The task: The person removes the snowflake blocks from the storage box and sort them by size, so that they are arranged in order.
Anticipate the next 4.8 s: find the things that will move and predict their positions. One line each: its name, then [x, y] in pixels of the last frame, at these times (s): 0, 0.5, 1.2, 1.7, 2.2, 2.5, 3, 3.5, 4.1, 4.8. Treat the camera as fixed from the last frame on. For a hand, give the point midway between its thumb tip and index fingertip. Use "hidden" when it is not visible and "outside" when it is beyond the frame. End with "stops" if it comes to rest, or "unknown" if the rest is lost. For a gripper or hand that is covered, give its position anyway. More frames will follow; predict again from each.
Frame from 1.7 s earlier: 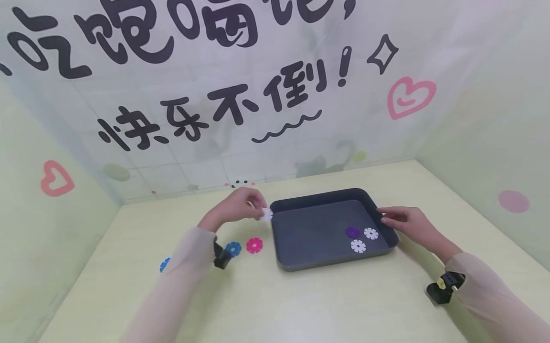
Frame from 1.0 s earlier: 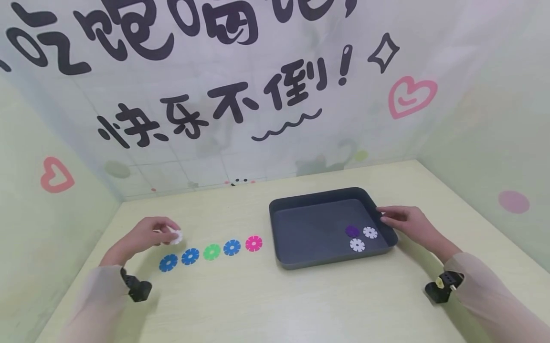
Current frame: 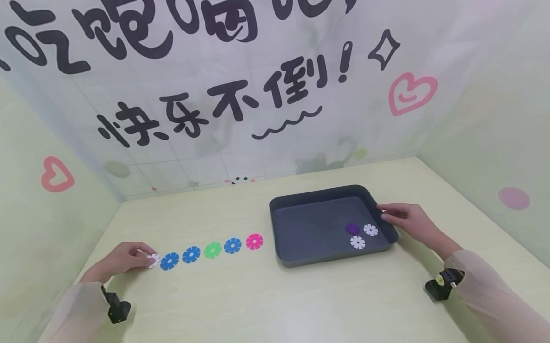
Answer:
purple snowflake block: [352, 229] [352, 229] [352, 229] [352, 229] [352, 229] [352, 229] [352, 229] [354, 229] [353, 228] [328, 215]
left hand: [153, 261] [151, 263] [178, 243] [240, 226] [301, 221] [326, 222] [352, 223] [358, 227] [355, 231] [328, 214]

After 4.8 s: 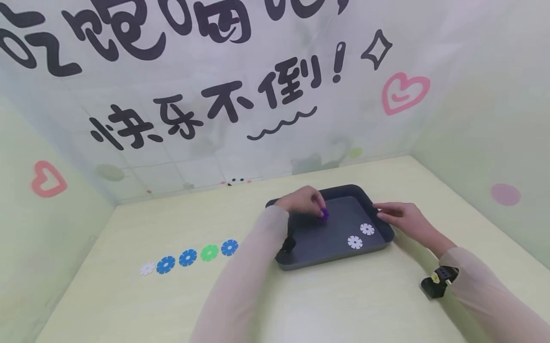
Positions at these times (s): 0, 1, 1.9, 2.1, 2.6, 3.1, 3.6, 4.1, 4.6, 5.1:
purple snowflake block: [324, 214] [207, 222] [132, 265] [132, 266] [131, 269] stops
left hand: [324, 214] [204, 222] [130, 265] [130, 266] [128, 269] [144, 251] [205, 230] [276, 225] [320, 226] [355, 234]

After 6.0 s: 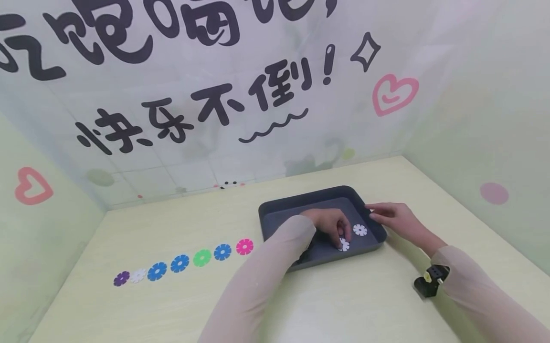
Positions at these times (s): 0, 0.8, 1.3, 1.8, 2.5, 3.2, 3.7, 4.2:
white snowflake block: [343, 245] [335, 242] [306, 226] [230, 222] [149, 257] [100, 276] stops
left hand: [347, 246] [337, 241] [306, 225] [230, 220] [147, 256] [96, 276] [99, 275] [101, 275]

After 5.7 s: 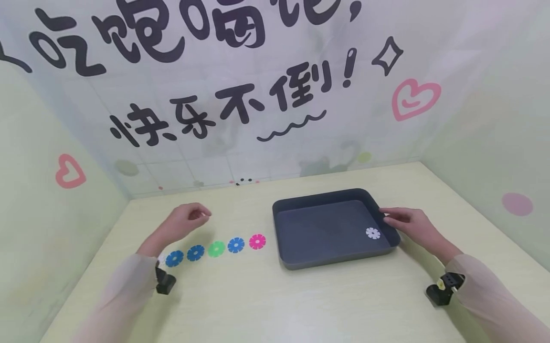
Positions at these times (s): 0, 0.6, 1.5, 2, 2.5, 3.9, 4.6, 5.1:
white snowflake block: [373, 232] [373, 232] [373, 232] [373, 231] [375, 231] [321, 218] [251, 218] [198, 230]
left hand: [209, 218] [286, 214] [360, 222] [374, 225] [382, 234] [321, 217] [251, 217] [197, 228]

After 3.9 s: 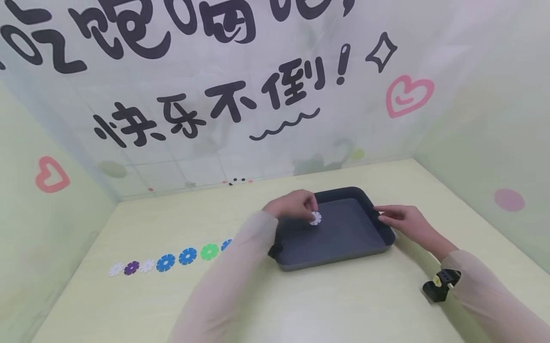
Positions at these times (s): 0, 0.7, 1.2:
white snowflake block: [315, 218] [244, 220] [190, 233]
left hand: [316, 217] [244, 219] [188, 231]

